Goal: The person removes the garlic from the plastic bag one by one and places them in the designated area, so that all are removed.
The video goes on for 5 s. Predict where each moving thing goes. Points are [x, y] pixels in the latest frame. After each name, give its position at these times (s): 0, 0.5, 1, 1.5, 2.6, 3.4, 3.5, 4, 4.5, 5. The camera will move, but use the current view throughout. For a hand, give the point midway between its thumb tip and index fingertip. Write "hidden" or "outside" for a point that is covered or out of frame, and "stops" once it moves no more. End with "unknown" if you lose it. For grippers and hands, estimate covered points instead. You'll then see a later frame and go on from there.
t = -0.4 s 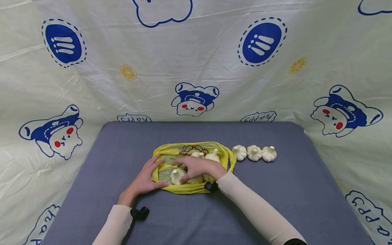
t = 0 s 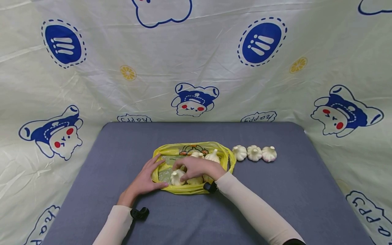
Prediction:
white garlic bulb: [178, 178] [177, 177] [177, 176] [179, 171] [217, 150] [253, 142] [257, 142] [273, 143] [286, 147] [289, 152]
right hand: [183, 174] [183, 174] [183, 172] [186, 168] [226, 149] [262, 142] [266, 141] [281, 142] [295, 146] [298, 151]

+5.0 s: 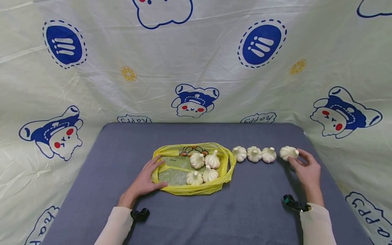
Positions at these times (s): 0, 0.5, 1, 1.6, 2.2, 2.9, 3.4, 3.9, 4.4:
right hand: [298, 152] [295, 155] [294, 154] [295, 155] [300, 151] [268, 148] [248, 149] [229, 151] [211, 156]

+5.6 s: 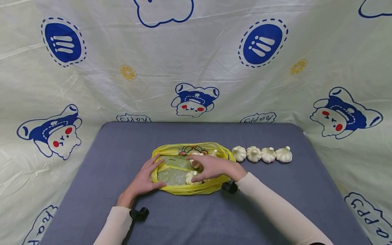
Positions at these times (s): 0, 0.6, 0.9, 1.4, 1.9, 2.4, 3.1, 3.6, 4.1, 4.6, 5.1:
white garlic bulb: [192, 178] [186, 179] [186, 178] [179, 176] [177, 177] [176, 177] [177, 172] [180, 170] [191, 167] [208, 166] [231, 165]
right hand: [195, 168] [186, 174] [187, 175] [181, 169] [182, 172] [183, 175] [184, 169] [188, 167] [202, 165] [219, 164] [241, 165]

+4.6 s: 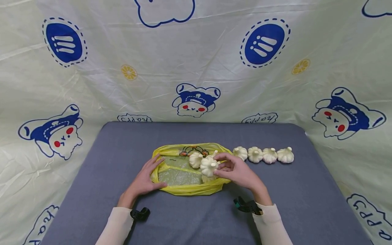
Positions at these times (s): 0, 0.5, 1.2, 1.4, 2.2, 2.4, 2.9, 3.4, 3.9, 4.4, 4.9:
white garlic bulb: [209, 166] [232, 166] [242, 171] stops
right hand: [220, 165] [243, 165] [252, 169] [252, 169] [252, 169] [252, 168] [252, 167] [252, 167] [254, 166] [256, 163] [253, 160]

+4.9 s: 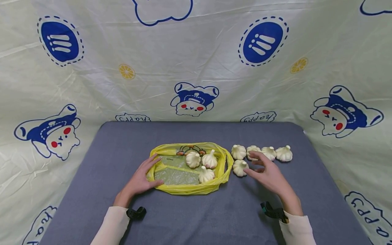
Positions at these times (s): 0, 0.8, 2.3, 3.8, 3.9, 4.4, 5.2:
white garlic bulb: [193, 159] [193, 159] [193, 159] [180, 170] [178, 170] [175, 173] [174, 172]
right hand: [251, 159] [237, 149] [202, 150] [184, 161] [183, 162] [178, 167] [181, 171]

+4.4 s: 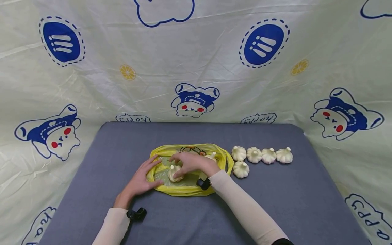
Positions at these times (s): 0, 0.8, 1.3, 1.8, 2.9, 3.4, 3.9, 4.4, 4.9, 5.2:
white garlic bulb: [175, 174] [175, 173] [175, 170] [176, 168] [187, 165] [200, 161] [213, 158] [225, 157] [240, 157] [251, 158]
right hand: [179, 168] [181, 172] [182, 168] [182, 167] [196, 164] [209, 161] [223, 158] [235, 157] [249, 158] [260, 158]

